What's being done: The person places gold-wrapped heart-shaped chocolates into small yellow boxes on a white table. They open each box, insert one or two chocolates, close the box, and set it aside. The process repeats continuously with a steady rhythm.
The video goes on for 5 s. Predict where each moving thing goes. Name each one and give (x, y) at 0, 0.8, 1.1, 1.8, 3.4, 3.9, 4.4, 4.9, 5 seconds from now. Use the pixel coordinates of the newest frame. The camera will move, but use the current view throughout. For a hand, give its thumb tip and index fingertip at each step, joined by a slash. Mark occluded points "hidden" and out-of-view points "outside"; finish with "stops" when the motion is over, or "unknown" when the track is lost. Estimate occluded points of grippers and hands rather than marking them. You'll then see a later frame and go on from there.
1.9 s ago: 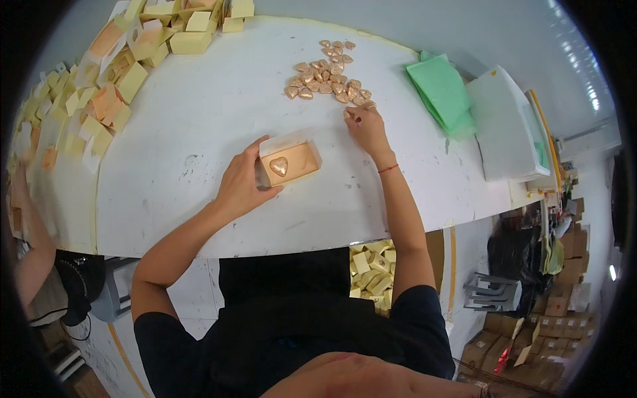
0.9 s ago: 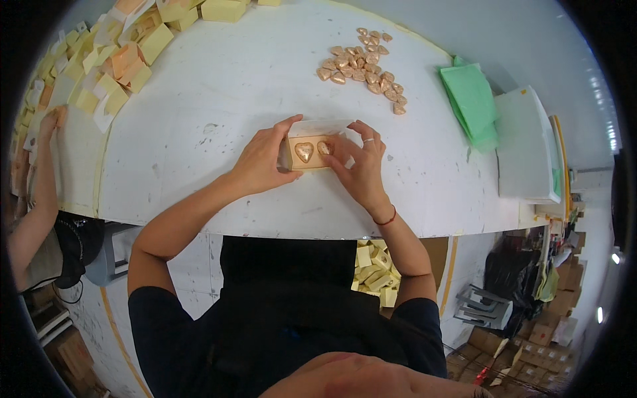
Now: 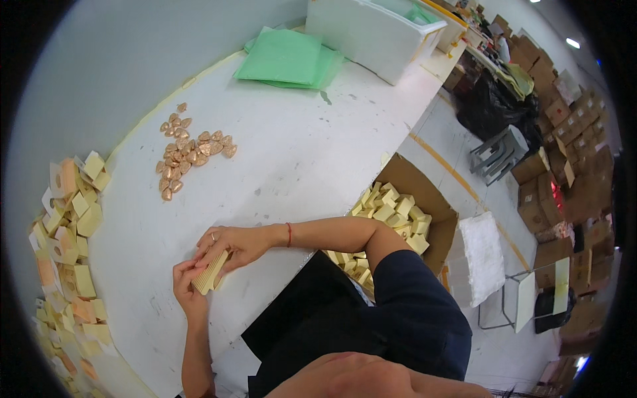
small yellow box: (210, 271) (215, 279) (222, 275) (222, 263) hidden hidden hidden hidden hidden
small yellow box: hidden hidden hidden hidden hidden (118, 283) (184, 244) (193, 243) (195, 244)
gold heart chocolate: hidden hidden hidden hidden (182, 180) (196, 216) (178, 249) (186, 256) (191, 253)
left hand: (200, 273)/(202, 264) (203, 288)/(201, 274) (232, 296)/(219, 282) (232, 285)/(226, 282) (100, 254)/(73, 253) (137, 285)/(134, 284) (202, 265)/(161, 245) (209, 267)/(179, 252) (208, 269)/(179, 253)
right hand: (224, 275)/(200, 271) (228, 276)/(207, 269) (237, 266)/(213, 265) (241, 260)/(216, 260) (186, 186)/(179, 175) (195, 225)/(192, 214) (180, 251)/(176, 239) (194, 250)/(190, 246) (191, 217)/(186, 214)

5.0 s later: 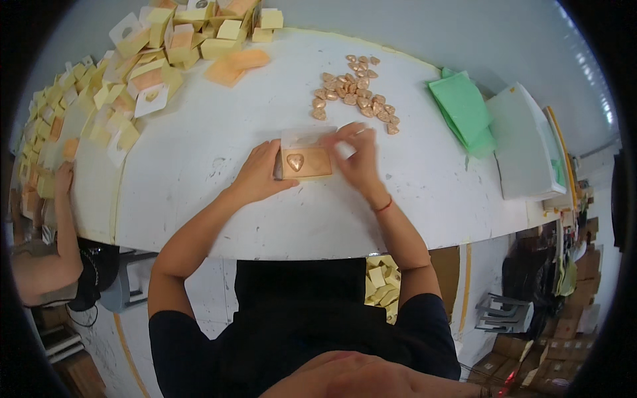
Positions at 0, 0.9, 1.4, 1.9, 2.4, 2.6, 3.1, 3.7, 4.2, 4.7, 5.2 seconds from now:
small yellow box: (306, 159) (313, 159) (316, 163) (317, 175) (318, 177) (317, 176) (310, 176) (397, 242) hidden hidden hidden
gold heart chocolate: (295, 161) (301, 162) (304, 164) (307, 176) hidden hidden hidden hidden hidden hidden hidden
gold heart chocolate: hidden (321, 161) (325, 165) (325, 177) hidden hidden hidden hidden hidden hidden hidden
small yellow box: (155, 86) (155, 86) (155, 86) (155, 86) (155, 86) (155, 86) (155, 86) (154, 82) (276, 157) (287, 160) (305, 164)
gold heart chocolate: hidden hidden hidden hidden hidden hidden hidden hidden (325, 111) (285, 167) (296, 172)
left hand: (294, 185)/(283, 150) (295, 186)/(287, 149) (290, 168)/(293, 141) (309, 170)/(317, 156) (297, 193)/(314, 167) (296, 192)/(308, 176) (289, 194)/(297, 184) (138, 110)/(143, 100) (229, 118)/(243, 111) (277, 162)/(282, 147) (283, 162)/(289, 161)
right hand: (333, 141)/(334, 135) (328, 167)/(325, 156) (346, 159)/(346, 135) (330, 174)/(326, 149) (332, 189)/(324, 164) (332, 192)/(322, 174) (332, 199)/(319, 180) (396, 223)/(394, 215) (324, 118)/(326, 116) (287, 166)/(288, 159) (318, 108)/(323, 105)

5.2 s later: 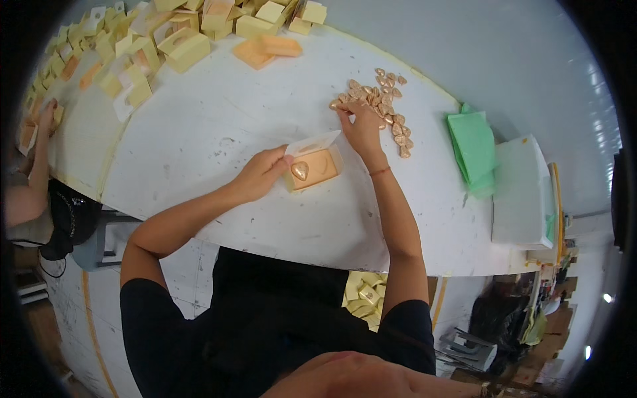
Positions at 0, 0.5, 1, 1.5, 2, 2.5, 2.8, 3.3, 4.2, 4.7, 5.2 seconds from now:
small yellow box: (314, 165) (315, 171) (310, 180) (314, 183) (310, 189) (306, 200) (307, 197) (315, 205) hidden hidden hidden
gold heart chocolate: (300, 171) (301, 173) (303, 180) (304, 181) (299, 190) hidden hidden hidden hidden hidden hidden
gold heart chocolate: hidden (332, 101) (336, 191) (324, 181) (316, 193) hidden hidden hidden hidden hidden hidden
orange box inserts: (267, 51) (267, 51) (267, 51) (267, 51) (267, 51) (267, 51) (267, 51) (267, 51) outside hidden hidden
left hand: (290, 158)/(295, 158) (291, 158)/(283, 167) (295, 164)/(284, 170) (296, 163)/(283, 172) (299, 179)/(307, 170) (287, 200)/(308, 187) (288, 204)/(297, 196) (287, 209)/(296, 204) (180, 6)/(177, 2) (141, 35)/(130, 36) (187, 48)/(174, 42)
right hand: (336, 112)/(340, 110) (325, 102)/(339, 103) (343, 199)/(343, 183) (330, 193)/(324, 183) (323, 196)/(320, 169) (316, 212)/(312, 191) (317, 211)/(311, 196) (319, 221)/(314, 200) (402, 244)/(415, 231) (397, 239)/(405, 231) (382, 232)/(391, 219)

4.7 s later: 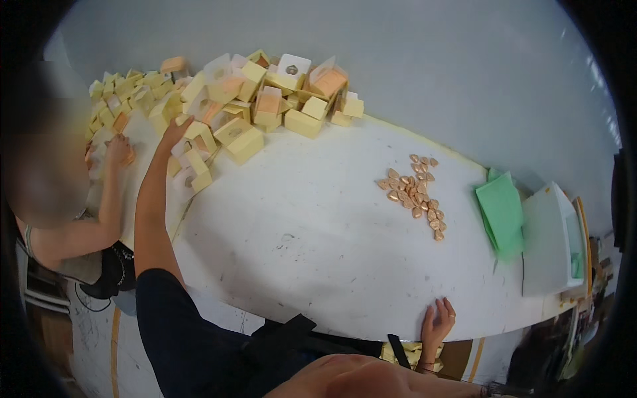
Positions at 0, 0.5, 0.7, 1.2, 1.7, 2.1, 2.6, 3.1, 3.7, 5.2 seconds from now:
small yellow box: hidden (315, 254) (320, 254) (346, 267) (351, 275) (364, 263) (356, 307) (355, 328) (352, 293) (355, 288)
gold heart chocolate: hidden hidden hidden (393, 204) (397, 221) (358, 263) (364, 301) (343, 352) (345, 295) (345, 289)
small yellow box: hidden (315, 166) (326, 178) stops
small yellow box: hidden (271, 193) (281, 203) stops
left hand: (193, 113)/(182, 110) (243, 140)/(228, 130) (288, 233)/(281, 213) (340, 262)/(362, 248) (335, 303)/(342, 281) (339, 288)/(339, 254) (342, 318)/(342, 310) (331, 342)/(336, 306) (334, 311)/(329, 274) (335, 304)/(329, 263)
right hand: (432, 310)/(439, 303) (418, 306)/(426, 295) (361, 273)/(370, 247) (386, 214)/(385, 207) (398, 224)/(400, 220) (363, 270)/(367, 259) (363, 311)/(369, 297) (346, 354)/(348, 351) (349, 305)/(349, 294) (376, 292)/(374, 283)

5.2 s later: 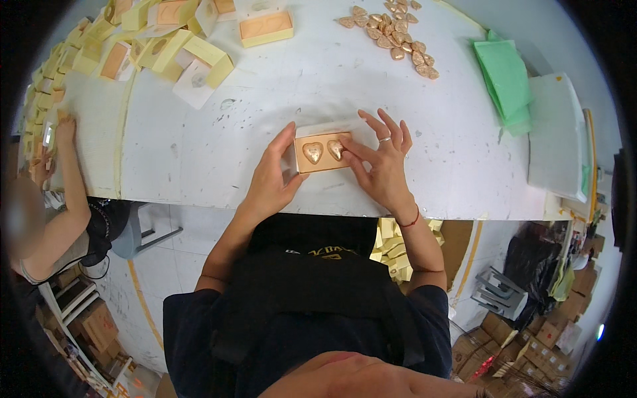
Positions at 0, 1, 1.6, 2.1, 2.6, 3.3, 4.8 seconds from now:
small yellow box: (266, 25) (266, 25) (266, 25) (267, 22) (328, 77) (331, 90) (335, 85)
gold heart chocolate: hidden hidden hidden hidden (395, 60) (317, 95) (322, 89)
left hand: (306, 174)/(284, 122) (308, 173)/(321, 159) (304, 179)/(303, 179) (255, 17)/(226, 1) (321, 79)/(306, 49) (320, 116)/(304, 69) (325, 92)/(308, 81)
right hand: (353, 153)/(348, 141) (337, 179)/(331, 157) (349, 190)/(339, 170) (381, 185)/(384, 181) (391, 63)/(397, 58) (383, 80)/(385, 72) (354, 95)/(347, 80)

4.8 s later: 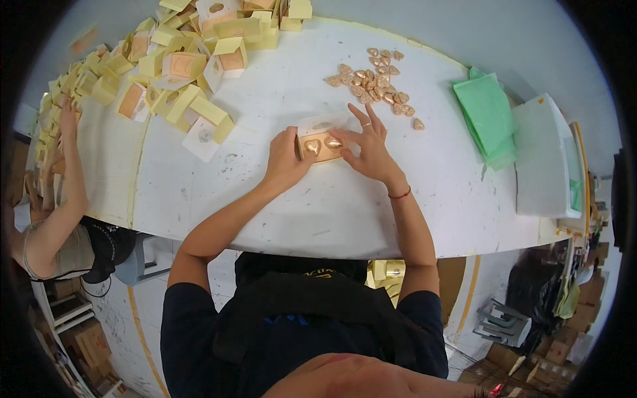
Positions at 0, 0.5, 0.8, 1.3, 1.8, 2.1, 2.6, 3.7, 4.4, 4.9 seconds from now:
small yellow box: (322, 143) (326, 144) (326, 145) (323, 155) (319, 159) (324, 158) (323, 173) hidden hidden hidden
gold heart chocolate: (333, 142) (334, 144) (335, 146) (331, 157) hidden hidden hidden hidden hidden hidden
small yellow box: (209, 125) (209, 125) (209, 125) (209, 125) (209, 125) (209, 125) (210, 119) (307, 219) (294, 173) (300, 168)
gold heart chocolate: hidden hidden hidden hidden hidden hidden hidden (345, 164) (298, 171) (299, 172)
left hand: (315, 149)/(300, 139) (314, 150)/(302, 142) (315, 151)/(304, 140) (312, 149)/(319, 139) (304, 160)/(317, 147) (303, 172)/(308, 163) (243, 129)/(219, 127) (295, 223)/(300, 154) (303, 199)/(289, 154) (299, 191)/(288, 154)
right hand: (340, 151)/(334, 137) (337, 151)/(339, 138) (336, 148)/(341, 138) (338, 158)/(331, 135) (327, 172)/(319, 153) (335, 179)/(326, 164) (324, 186)/(319, 173) (349, 177)/(351, 166) (300, 171)/(303, 166) (326, 166)/(321, 161)

